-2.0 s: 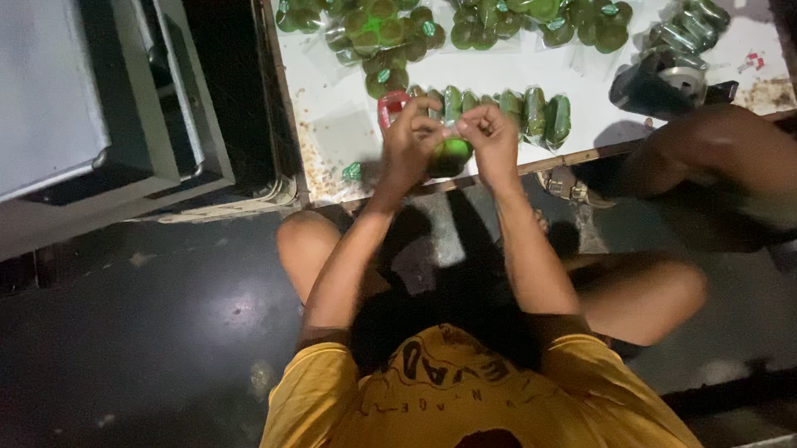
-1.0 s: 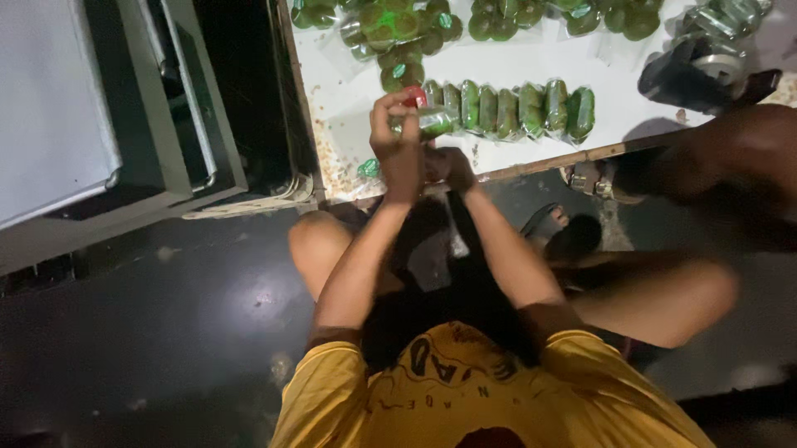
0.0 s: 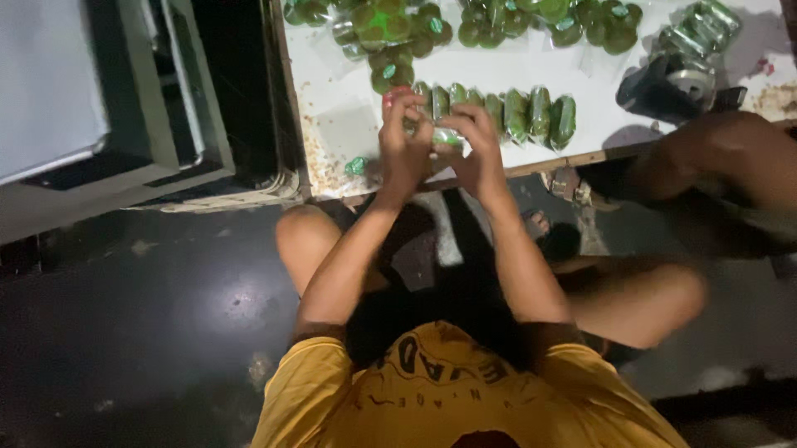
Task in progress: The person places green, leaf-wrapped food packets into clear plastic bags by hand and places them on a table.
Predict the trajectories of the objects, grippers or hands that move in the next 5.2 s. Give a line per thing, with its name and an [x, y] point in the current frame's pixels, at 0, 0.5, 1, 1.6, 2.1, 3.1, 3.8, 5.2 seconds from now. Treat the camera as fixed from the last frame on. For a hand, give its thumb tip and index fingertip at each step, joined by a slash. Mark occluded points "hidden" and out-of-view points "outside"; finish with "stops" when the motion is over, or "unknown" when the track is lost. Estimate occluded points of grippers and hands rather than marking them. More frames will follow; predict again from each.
bagged green food packet: [442, 138] [621, 71] [565, 109] stops
bagged green food packet: hidden hidden hidden hidden hidden [371, 28] [436, 134] [430, 153]
left hand: [423, 118]/[423, 100] [460, 132]/[460, 111] [357, 224]/[352, 214] [363, 213]/[360, 197] [380, 190]/[379, 172] [384, 105]/[380, 94] [424, 108]/[435, 105] [436, 123]/[431, 108]
right hand: [440, 141]/[447, 115] [596, 96]/[634, 74] [639, 83]/[647, 72] [611, 92]/[620, 79] [593, 101]/[603, 89] [370, 38]/[363, 26] [464, 88]/[463, 98] [447, 120]/[443, 115]

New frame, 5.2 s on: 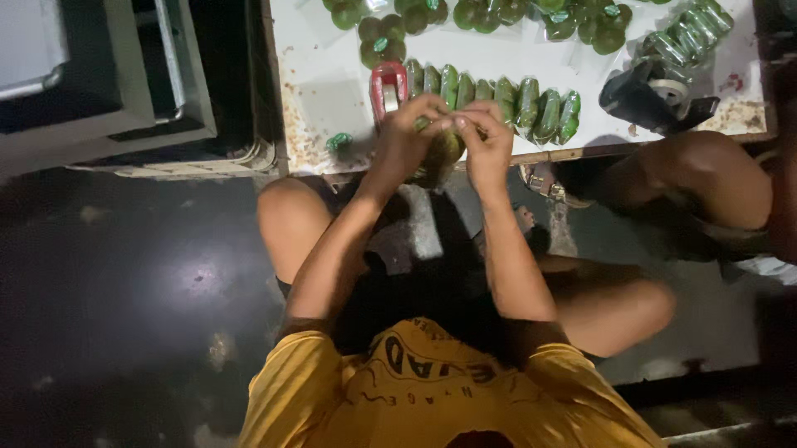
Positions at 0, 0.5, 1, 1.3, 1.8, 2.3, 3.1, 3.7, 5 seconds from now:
bagged green food packet: [436, 152] [429, 142] [412, 111] [408, 108] [424, 122] [440, 122] [603, 121] stops
bagged green food packet: outside outside outside outside outside outside outside [501, 20] [448, 150]
left hand: [452, 124]/[449, 108] [437, 124]/[435, 110] [404, 97]/[407, 81] [394, 94]/[395, 77] [409, 110]/[412, 92] [424, 121]/[425, 104] [446, 124]/[448, 112] [418, 103]/[419, 92] [432, 94]/[442, 96]
right hand: [461, 121]/[457, 115] [452, 124]/[453, 123] [443, 102]/[442, 107] [422, 140]/[413, 144] [446, 140]/[448, 132] [447, 129]/[463, 104] [574, 56]/[591, 47] [510, 56]/[523, 22] [465, 120]/[463, 117]

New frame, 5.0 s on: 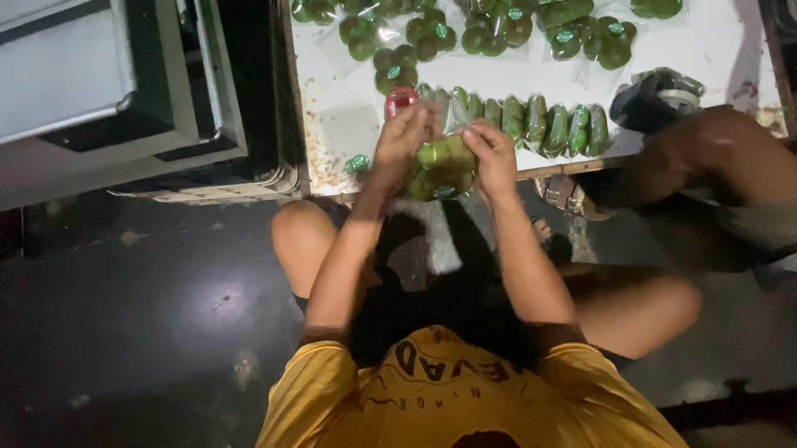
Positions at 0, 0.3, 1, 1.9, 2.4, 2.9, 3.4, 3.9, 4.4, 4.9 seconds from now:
bagged green food packet: [442, 167] [442, 172] [430, 161] [405, 124] [424, 132] [443, 127] [520, 115] [519, 100] stops
bagged green food packet: [496, 27] [496, 27] [496, 27] [496, 27] [496, 27] [496, 27] [496, 27] outside [460, 123] [436, 164]
left hand: [428, 117]/[437, 117] [443, 131]/[449, 125] [437, 135]/[428, 123] [397, 118]/[394, 105] [416, 122]/[415, 113] [438, 130]/[437, 117] [441, 129]/[436, 109] [450, 128]/[445, 108] [478, 137]/[468, 126] [471, 148]/[472, 141]
right hand: [460, 138]/[459, 135] [454, 137]/[458, 133] [446, 142]/[448, 136] [418, 165]/[414, 162] [455, 148]/[456, 141] [456, 144]/[468, 122] [510, 117]/[532, 104] [544, 61]/[554, 59] [517, 85]/[501, 75] [472, 134]/[469, 127]

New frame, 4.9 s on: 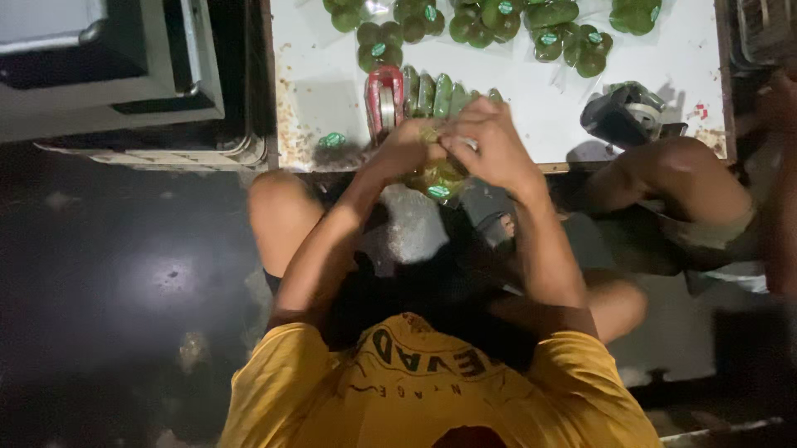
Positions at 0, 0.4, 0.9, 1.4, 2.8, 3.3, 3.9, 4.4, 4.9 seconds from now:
bagged green food packet: [436, 171] [444, 166] [434, 165] [429, 164] [432, 142] [389, 106] [407, 130] [446, 128] [540, 98]
left hand: [446, 154]/[448, 147] [448, 135]/[449, 140] [434, 105]/[453, 122] [432, 106]/[438, 111] [434, 119]/[429, 119] [379, 99]/[379, 82] [393, 110]/[397, 96] [420, 125]/[423, 111] [437, 132]/[437, 114]
right hand: [451, 141]/[448, 133] [512, 86]/[503, 66] [473, 123]/[454, 132] [460, 140]/[456, 137] [448, 124]/[448, 127] [401, 147]/[399, 150] [438, 146]/[442, 141] [435, 153]/[441, 130] [519, 107]/[545, 90]

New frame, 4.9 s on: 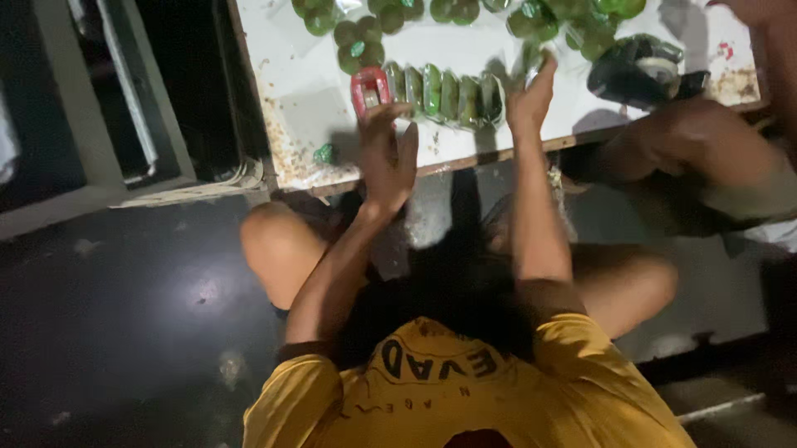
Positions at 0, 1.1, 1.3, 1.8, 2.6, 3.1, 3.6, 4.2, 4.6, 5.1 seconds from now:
bagged green food packet: [527, 67] [507, 96] stops
bagged green food packet: hidden [397, 107] [420, 131] [415, 149] [411, 164] [417, 152] [418, 135] [387, 120] [396, 127] [414, 132]
left hand: [416, 124]/[413, 105] [386, 98]/[380, 82] [412, 111]/[414, 103] [397, 100]/[428, 111] [418, 124]/[424, 119] [415, 128]/[414, 125] [408, 117]/[405, 118] [372, 117]/[371, 93] [374, 122]/[370, 97] [394, 119]/[399, 100]
right hand: [512, 74]/[540, 50] [438, 97]/[428, 79] [450, 90]/[452, 103] [445, 115]/[442, 116] [429, 127]/[436, 121] [429, 119]/[427, 116] [429, 118]/[432, 121] [391, 138]/[383, 136] [427, 137]/[429, 134] [416, 148]/[421, 121]

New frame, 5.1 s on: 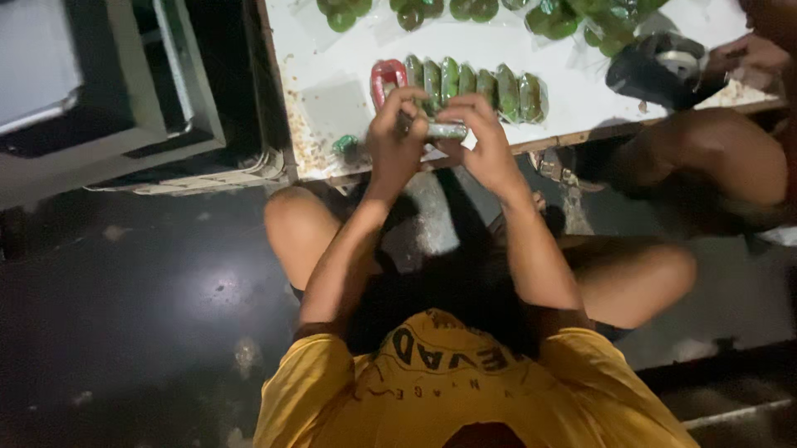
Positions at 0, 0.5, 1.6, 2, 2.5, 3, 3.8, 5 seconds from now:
bagged green food packet: [437, 129] [554, 65] [553, 82] stops
bagged green food packet: hidden hidden [462, 135] [462, 139] [442, 148] [443, 152] [446, 144] [404, 108]
left hand: [418, 115]/[423, 97] [448, 124]/[440, 104] [455, 111]/[430, 77] [452, 116]/[453, 112] [430, 99]/[452, 105] [434, 97]/[440, 93] [449, 123]/[445, 101] [377, 93]/[374, 84]
right hand: [439, 144]/[444, 118] [539, 87]/[566, 63] [511, 93]/[507, 84] [495, 97]/[494, 110] [466, 120]/[464, 114] [467, 121]/[460, 120] [462, 114]/[463, 113] [413, 147]/[410, 150]

